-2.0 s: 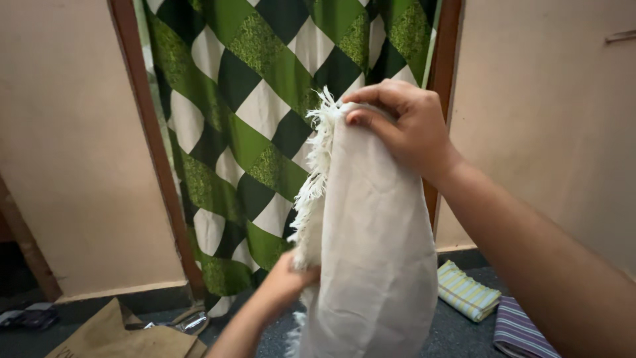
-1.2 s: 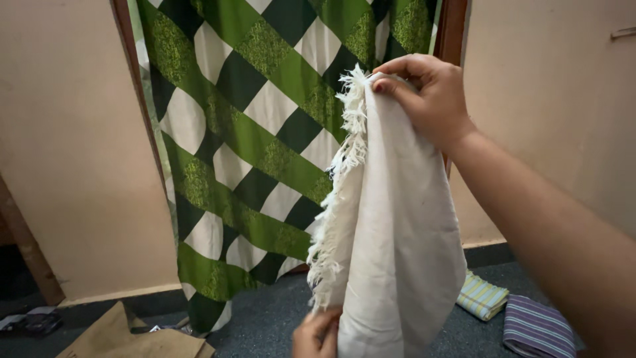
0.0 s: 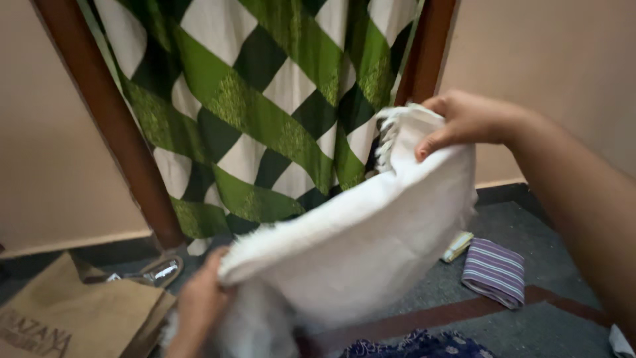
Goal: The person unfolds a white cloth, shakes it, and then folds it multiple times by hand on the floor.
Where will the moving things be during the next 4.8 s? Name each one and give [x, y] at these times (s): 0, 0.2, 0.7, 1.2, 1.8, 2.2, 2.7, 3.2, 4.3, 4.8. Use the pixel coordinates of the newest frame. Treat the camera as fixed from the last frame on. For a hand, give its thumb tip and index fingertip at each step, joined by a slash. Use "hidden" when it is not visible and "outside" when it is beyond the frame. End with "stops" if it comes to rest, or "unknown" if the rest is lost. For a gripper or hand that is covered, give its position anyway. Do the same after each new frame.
white fringed cloth: [353, 244] [361, 230] [309, 229] [323, 293] [334, 288] [334, 286] [334, 287] [335, 289] [337, 284] [337, 284]
left hand: [238, 286]/[232, 250] [207, 269]/[215, 254] [172, 242]/[181, 228] [184, 326]/[188, 318] [214, 322]/[197, 315] [217, 308]/[212, 304] [243, 296]/[239, 290] [261, 277]/[259, 273] [319, 283]/[325, 273] [323, 280]/[323, 264]
right hand: [418, 153]/[420, 128] [443, 165]/[442, 152] [468, 190]/[481, 195] [451, 291]/[452, 289] [381, 312]/[379, 287] [382, 312]/[379, 286] [380, 316]/[376, 289] [345, 298]/[345, 273] [330, 284]/[329, 269] [327, 286]/[322, 275]

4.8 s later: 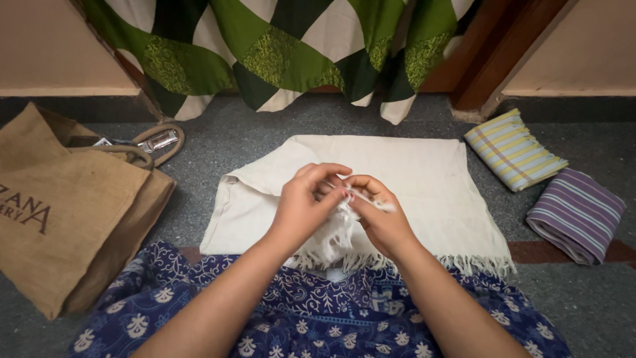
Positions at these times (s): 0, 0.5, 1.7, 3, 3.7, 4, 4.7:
white fringed cloth: [363, 199] [360, 200] [363, 201] [361, 202] [360, 200] [356, 200] [421, 145]
left hand: [346, 192]/[349, 171] [333, 192]/[349, 174] [356, 199]/[348, 191] [345, 200]/[341, 193] [346, 191]/[337, 168] [306, 203]/[314, 183] [198, 128]/[196, 121]
right hand: [349, 198]/[346, 183] [357, 199]/[357, 172] [363, 185]/[342, 183] [357, 194]/[353, 194] [360, 189]/[358, 182] [447, 149]/[453, 143] outside

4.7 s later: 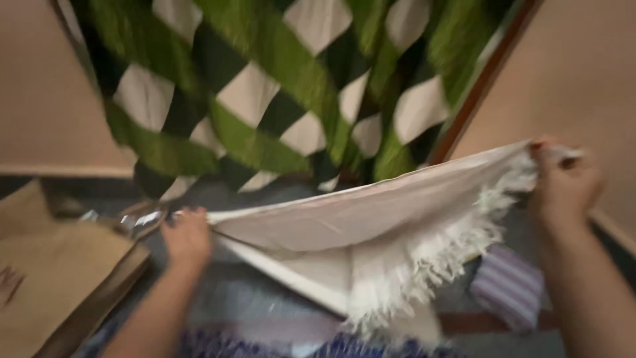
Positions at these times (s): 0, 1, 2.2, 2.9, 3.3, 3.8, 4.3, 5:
white fringed cloth: [378, 234] [358, 127] [316, 192] [330, 244] [324, 249] [306, 242] [291, 220] [287, 228]
left hand: [200, 224]/[198, 219] outside outside [362, 68]/[356, 58] [350, 91]/[338, 75] [310, 88]/[313, 61] [217, 64]/[212, 42] [220, 69]/[219, 49]
right hand: [539, 145]/[545, 147] outside outside [369, 64]/[369, 62] [357, 89]/[347, 83] [338, 170]/[346, 139] [391, 185]/[381, 170] [386, 201]/[376, 193]

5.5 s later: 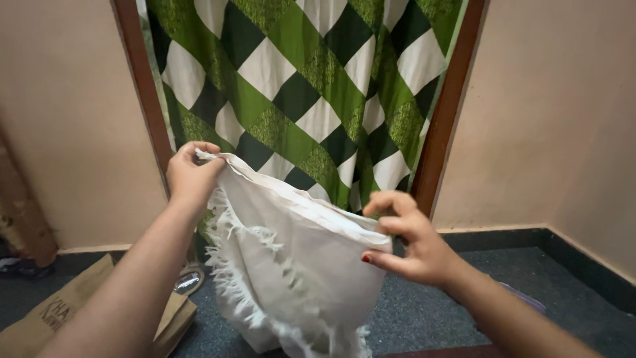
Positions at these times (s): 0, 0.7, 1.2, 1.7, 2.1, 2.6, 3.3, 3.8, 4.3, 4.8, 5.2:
white fringed cloth: [298, 259] [324, 222] [310, 221] [312, 233] [326, 224] [317, 195] [322, 186] [320, 231] [330, 197] [331, 215] [338, 219]
left hand: [225, 159]/[218, 150] [230, 101]/[221, 91] [209, 95]/[199, 83] [239, 102]/[232, 91] [217, 107]/[210, 97] [205, 91]/[197, 83] [179, 42]/[167, 17] [304, 94]/[302, 78] [330, 40]/[320, 15] [331, 57]/[319, 38] [356, 103]/[324, 54]
right hand: [368, 259]/[379, 244] [366, 136]/[386, 129] [386, 140]/[391, 124] [354, 165]/[401, 167] [383, 122]/[380, 91] [403, 103]/[422, 93] [491, 46]/[491, 6] [357, 93]/[352, 83] [341, 55]/[340, 32] [334, 77]/[346, 68] [363, 62]/[357, 62]

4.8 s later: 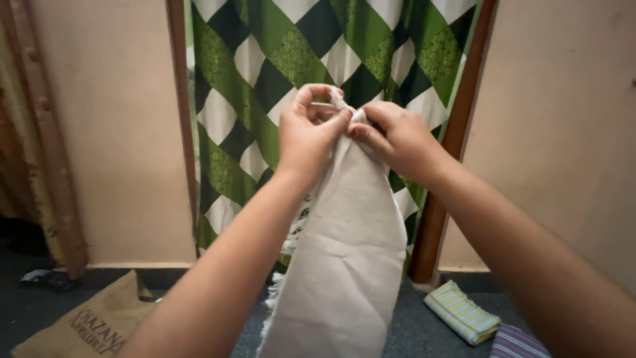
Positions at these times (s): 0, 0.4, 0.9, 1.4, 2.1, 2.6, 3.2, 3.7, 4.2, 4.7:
white fringed cloth: [343, 249] [349, 253] [398, 247] [361, 263] [348, 344] [344, 342] [340, 346] [341, 345] [337, 346] [339, 352]
left hand: [348, 111]/[338, 96] [368, 151]/[342, 109] outside/[344, 340] [249, 293]/[254, 287] [250, 345]/[236, 322] [240, 326]/[232, 320] [237, 319]/[230, 309] [236, 322]/[230, 310] [225, 341]/[215, 329] outside
right hand: [350, 127]/[360, 120] [375, 118]/[370, 117] [441, 105]/[434, 105] [512, 234]/[503, 229] outside/[405, 347] outside/[407, 351] outside outside [444, 353]/[439, 346] outside

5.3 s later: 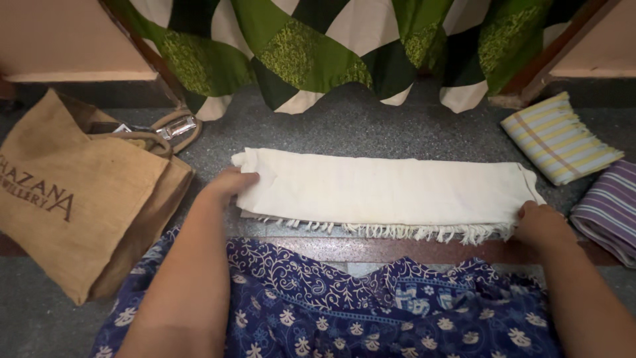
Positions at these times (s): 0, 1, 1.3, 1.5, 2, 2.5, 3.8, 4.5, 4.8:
white fringed cloth: [386, 192] [388, 193] [390, 193] [390, 193] [392, 197] [393, 196] [389, 200] [387, 201] [412, 193]
left hand: [257, 181]/[254, 174] [251, 160]/[244, 153] [257, 153]/[253, 147] [254, 155]/[241, 142] [268, 182]/[263, 173] [273, 175]/[262, 151] [332, 188]/[296, 168] [342, 188]/[324, 167] [423, 207]/[398, 170]
right hand: [519, 225]/[526, 213] [524, 223]/[534, 213] [528, 216]/[540, 209] [527, 213]/[557, 208] [521, 221]/[531, 217] [517, 206]/[523, 206] [451, 205]/[479, 189] [420, 227]/[408, 193] [402, 241]/[398, 210]

